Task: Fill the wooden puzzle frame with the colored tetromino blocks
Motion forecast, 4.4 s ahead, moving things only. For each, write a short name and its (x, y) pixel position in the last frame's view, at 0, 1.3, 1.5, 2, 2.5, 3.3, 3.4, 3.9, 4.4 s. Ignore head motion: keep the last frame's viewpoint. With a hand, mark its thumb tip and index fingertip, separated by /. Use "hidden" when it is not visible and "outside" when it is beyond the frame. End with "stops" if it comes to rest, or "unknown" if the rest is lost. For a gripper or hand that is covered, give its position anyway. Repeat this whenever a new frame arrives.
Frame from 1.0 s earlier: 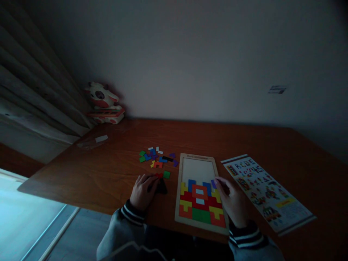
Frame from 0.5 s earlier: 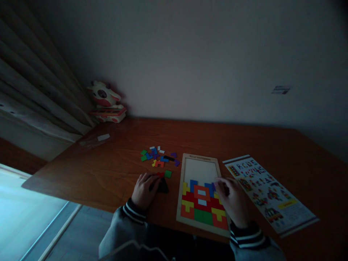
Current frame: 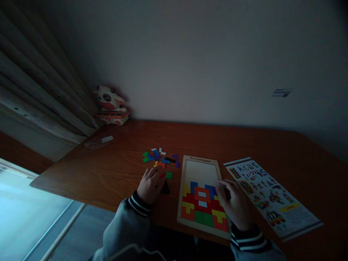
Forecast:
purple square block: (178, 165) (187, 178) (187, 180) (187, 185) stops
left hand: (164, 177)/(167, 172) (185, 174)/(188, 173) (185, 178)/(190, 177) (181, 189)/(194, 184) (182, 190)/(194, 186) (182, 193)/(195, 189) (182, 193)/(194, 189) (174, 168)/(177, 159) (163, 169)/(163, 156)

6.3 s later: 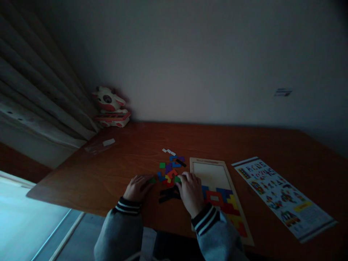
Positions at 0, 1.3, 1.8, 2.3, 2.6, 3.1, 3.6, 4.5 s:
green square block: (178, 180) (223, 181) (211, 183) (210, 182) (210, 183) (211, 184) stops
green square block: (153, 180) (198, 180) stops
left hand: (152, 183)/(153, 177) (199, 182)/(200, 179) (198, 182)/(200, 180) (198, 187)/(200, 182) (198, 188)/(201, 182) (204, 198)/(207, 191) (179, 179)/(184, 174) (169, 173)/(167, 167)
right hand: (179, 184)/(178, 179) (225, 180)/(221, 179) (212, 182)/(210, 181) (214, 181)/(211, 181) (211, 183)/(210, 180) (212, 185)/(212, 183) (218, 178)/(215, 182) (235, 185)/(232, 184)

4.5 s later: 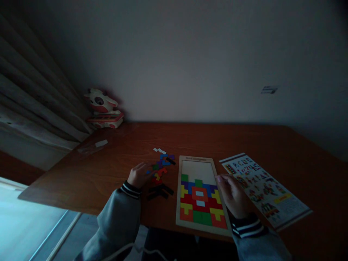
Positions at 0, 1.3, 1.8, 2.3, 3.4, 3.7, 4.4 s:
green square block: (154, 167) (210, 179) (213, 180) stops
black bar block: (153, 196) hidden hidden hidden hidden hidden (158, 190)
left hand: (157, 171)/(156, 166) (188, 190)/(189, 180) (187, 190)/(189, 181) (163, 198)/(157, 174) (156, 195)/(157, 183) (156, 195)/(162, 186) (156, 191)/(160, 186)
right hand: (219, 180)/(217, 179) (212, 176)/(209, 173) (216, 177)/(211, 176) (223, 185)/(222, 177) (225, 192)/(224, 187) (228, 192)/(228, 188) (223, 192)/(222, 186)

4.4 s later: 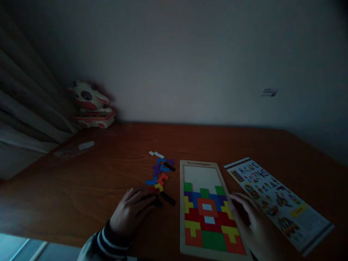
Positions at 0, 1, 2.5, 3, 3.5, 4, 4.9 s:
black bar block: (155, 202) hidden (206, 175) (216, 178) stops
black bar block: hidden hidden (190, 165) (190, 171) (190, 173) (188, 166) (197, 177)
left hand: (152, 204)/(157, 197) (150, 204)/(156, 197) (185, 170)/(189, 167) (187, 173)/(188, 171) (185, 174)/(188, 172) (184, 169)/(186, 167) (196, 183)/(198, 176)
right hand: (233, 204)/(230, 196) (230, 209)/(226, 196) (211, 182)/(205, 177) (214, 174)/(212, 174) (217, 174)/(214, 169) stops

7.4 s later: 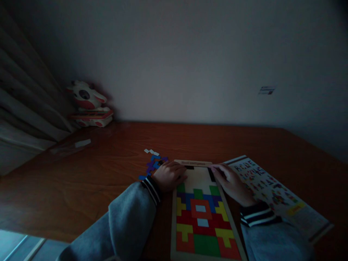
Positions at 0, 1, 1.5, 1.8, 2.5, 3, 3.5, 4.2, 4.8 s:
black bar block: hidden (167, 168) (198, 176) (207, 169) (201, 168) stops
white zigzag block: (147, 151) (147, 151) (147, 151) (147, 151) (147, 151) (147, 151) (147, 151) (150, 156) (153, 160)
left hand: (186, 176)/(186, 171) (171, 171)/(173, 163) (198, 192)/(204, 178) (191, 177)/(191, 167) (191, 181)/(190, 172) (185, 170)/(188, 163) (158, 186)/(161, 172) (159, 169)/(157, 153) (156, 177)/(158, 165)
right hand: (213, 169)/(210, 169) (212, 170)/(210, 169) (201, 181)/(196, 178) (209, 172)/(206, 169) (201, 177)/(197, 170) (218, 164)/(212, 160) (219, 164)/(217, 161) (217, 165)/(215, 162) (216, 167)/(214, 164)

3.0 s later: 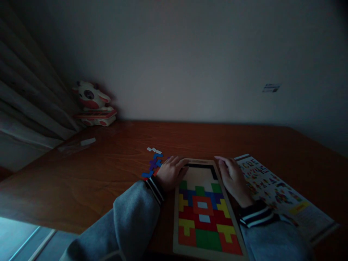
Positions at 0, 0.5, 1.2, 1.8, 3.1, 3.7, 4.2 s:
white zigzag block: (150, 149) (150, 149) (153, 154) (155, 158) stops
left hand: (187, 167)/(190, 161) (161, 183)/(164, 169) (162, 167)/(159, 151) (158, 174)/(160, 163) (154, 158)/(156, 156) (157, 183)/(160, 168) (159, 177)/(161, 169)

